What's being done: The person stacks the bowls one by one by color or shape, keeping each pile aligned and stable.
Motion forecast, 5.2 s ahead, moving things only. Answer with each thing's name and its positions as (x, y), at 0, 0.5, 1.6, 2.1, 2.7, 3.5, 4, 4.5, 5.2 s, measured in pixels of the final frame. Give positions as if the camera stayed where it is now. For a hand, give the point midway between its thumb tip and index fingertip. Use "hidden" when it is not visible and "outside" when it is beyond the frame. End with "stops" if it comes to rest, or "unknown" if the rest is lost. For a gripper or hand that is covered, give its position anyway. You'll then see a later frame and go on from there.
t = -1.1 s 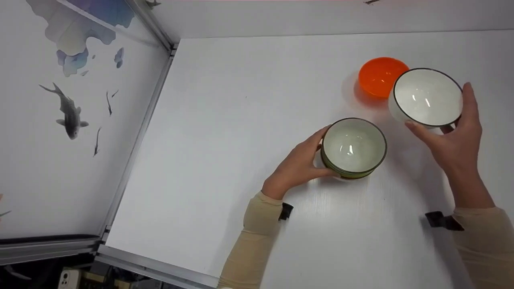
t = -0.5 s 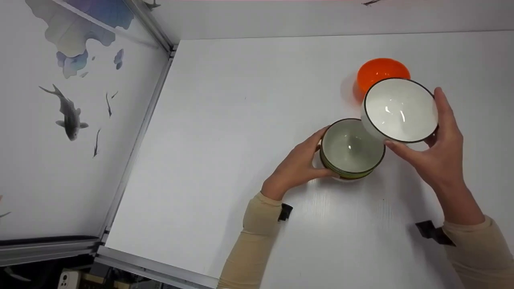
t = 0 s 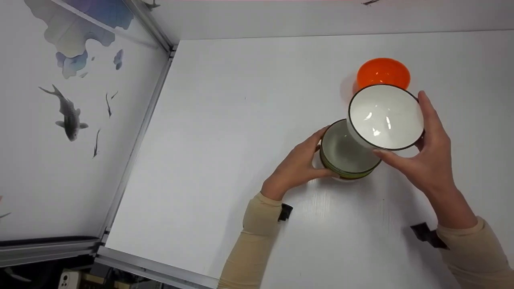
white bowl with dark rim: (385, 118) (371, 126) (357, 140) stops
right hand: (398, 125) (384, 132) (368, 144) (366, 147) (368, 146) (420, 74) (399, 77) (392, 82) (400, 77)

